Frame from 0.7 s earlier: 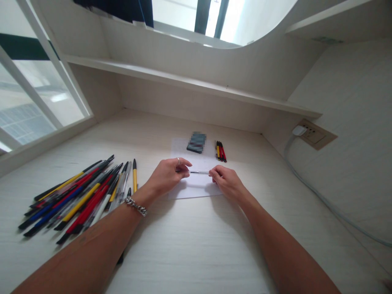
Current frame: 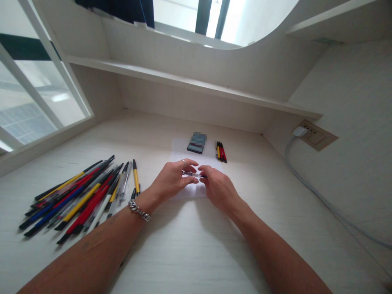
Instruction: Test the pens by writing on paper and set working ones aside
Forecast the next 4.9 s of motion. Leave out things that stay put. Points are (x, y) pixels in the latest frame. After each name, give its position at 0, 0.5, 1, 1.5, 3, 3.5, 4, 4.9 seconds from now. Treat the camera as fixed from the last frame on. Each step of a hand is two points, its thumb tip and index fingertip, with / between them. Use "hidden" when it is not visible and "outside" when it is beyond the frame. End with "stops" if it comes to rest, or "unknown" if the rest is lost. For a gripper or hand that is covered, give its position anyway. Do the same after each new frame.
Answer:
clear pen with gray grip: (195, 174) (238, 166) (239, 168) (233, 171) (194, 176) (192, 178) (195, 176) (198, 163)
left hand: (197, 179)/(199, 166) (187, 172)/(187, 166) (177, 170)/(186, 166) (173, 182)/(184, 167) (172, 185)/(182, 169) (172, 185)/(182, 169) (171, 185)/(183, 169) (189, 168)/(188, 166)
right hand: (204, 178)/(197, 171) (255, 147)/(237, 161) (253, 148)/(240, 162) (239, 152)/(228, 162) (184, 179)/(184, 181) (181, 180)/(181, 182) (183, 178)/(185, 178) (215, 155)/(213, 160)

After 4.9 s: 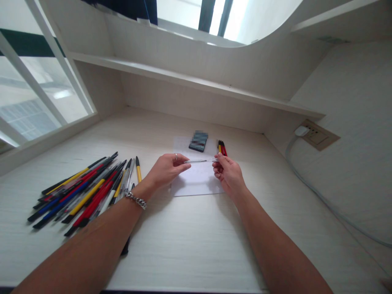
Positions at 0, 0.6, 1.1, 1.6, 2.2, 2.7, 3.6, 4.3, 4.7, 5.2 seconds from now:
clear pen with gray grip: (201, 161) (200, 161) (213, 164) (234, 151) (228, 151) stops
yellow pen barrel: (139, 174) (139, 174) (139, 174) (139, 174) (139, 174) (139, 174) (140, 180) (144, 176) (153, 170) (197, 168)
black pen grip and tip section: (137, 162) (137, 162) (137, 162) (137, 162) (137, 162) (137, 162) (137, 162) (147, 159) (162, 153) (208, 164)
left hand: (191, 166)/(191, 164) (188, 165)/(189, 163) (187, 164)/(187, 156) (185, 168)/(187, 164) (184, 169)/(187, 165) (183, 167)/(186, 165) (146, 174)/(133, 177) (147, 174)/(139, 176) (156, 167)/(150, 170) (195, 170)/(193, 171)
right hand: (217, 153)/(215, 159) (214, 158)/(213, 160) (218, 167)/(215, 165) (235, 156)/(235, 158) (228, 155)/(228, 160) (235, 155)/(231, 160) (205, 179)/(202, 179) (206, 180)/(202, 179) (206, 179)/(203, 179) (219, 171)/(216, 170)

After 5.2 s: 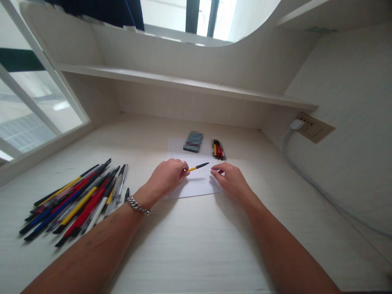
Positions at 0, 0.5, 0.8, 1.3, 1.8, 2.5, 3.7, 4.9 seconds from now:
black pen grip and tip section: (202, 165) (203, 176) (202, 176) (201, 173) (199, 173) (198, 172) (198, 172) (201, 170)
left hand: (188, 172)/(187, 172) (187, 176)/(187, 173) (180, 175)/(180, 168) (189, 176)/(191, 177) (189, 176)/(190, 175) (188, 174)/(189, 175) (187, 174)/(189, 176) (181, 176)/(191, 172)
right hand: (213, 171)/(210, 170) (211, 171)/(208, 171) (205, 174)/(202, 172) (203, 175)/(201, 173) (201, 170)/(202, 182) (202, 169)/(200, 172) (202, 170)/(201, 174) (204, 172)/(203, 169)

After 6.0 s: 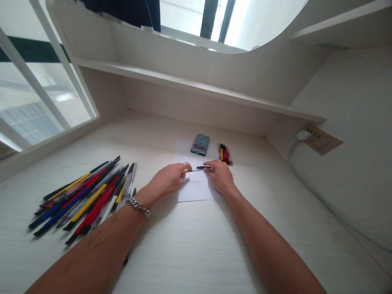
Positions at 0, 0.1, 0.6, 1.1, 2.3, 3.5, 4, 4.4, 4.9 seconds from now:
yellow pen barrel: (185, 171) (185, 172) (184, 171) (185, 171) (185, 170) (196, 178) (195, 178) (192, 174) (194, 176)
thin pen ink refill: (194, 170) (194, 171) (195, 170) (196, 171) (206, 171) hidden hidden (204, 174) (201, 174)
left hand: (184, 174)/(191, 172) (184, 174)/(191, 172) (183, 174)/(189, 172) (184, 175)/(189, 172) (182, 173)/(189, 167) (196, 178)/(201, 179) (196, 177)/(200, 174) (192, 174)/(193, 171) (195, 176)/(196, 174)
right hand: (207, 168)/(204, 165) (208, 168)/(204, 164) (210, 170)/(206, 170) (209, 172)/(204, 173) (218, 173)/(214, 173) (199, 175)/(195, 180) (200, 176)/(197, 179) (207, 176)/(204, 173) (206, 173)/(203, 172)

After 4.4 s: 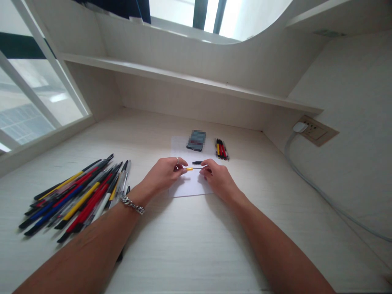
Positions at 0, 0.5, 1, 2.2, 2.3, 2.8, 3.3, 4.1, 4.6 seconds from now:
yellow pen barrel: (187, 169) (189, 171) (194, 171) (197, 174) (196, 172) (192, 164) (194, 166) (194, 167) (190, 165)
left hand: (187, 169)/(188, 166) (190, 171)/(191, 169) (188, 174)/(191, 169) (193, 175)/(197, 172) (193, 176)/(198, 173) (191, 171)/(191, 168) (189, 173)/(191, 170) (190, 173)/(192, 171) (188, 170)/(189, 170)
right hand: (203, 171)/(199, 168) (202, 168)/(198, 167) (207, 170)/(204, 171) (206, 170)/(203, 169) (205, 169)/(202, 165) (204, 173)/(200, 173) (208, 162)/(204, 161) (204, 165)/(201, 162) (209, 170)/(207, 172)

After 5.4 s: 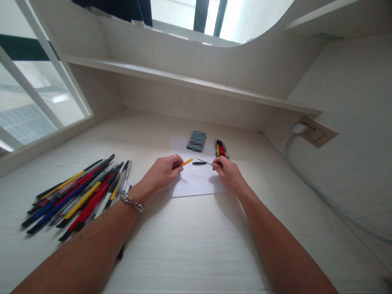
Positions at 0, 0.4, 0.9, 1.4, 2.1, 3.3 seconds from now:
yellow pen barrel: (184, 163) (184, 162) (190, 169) (187, 165) stops
thin pen ink refill: (207, 163) (205, 162) (202, 167) (200, 158) (199, 156) (202, 162)
right hand: (214, 165)/(211, 166) (213, 163)/(209, 164) (206, 166)/(201, 165) (209, 162)/(206, 163) (199, 167)/(199, 168) (216, 160)/(210, 160)

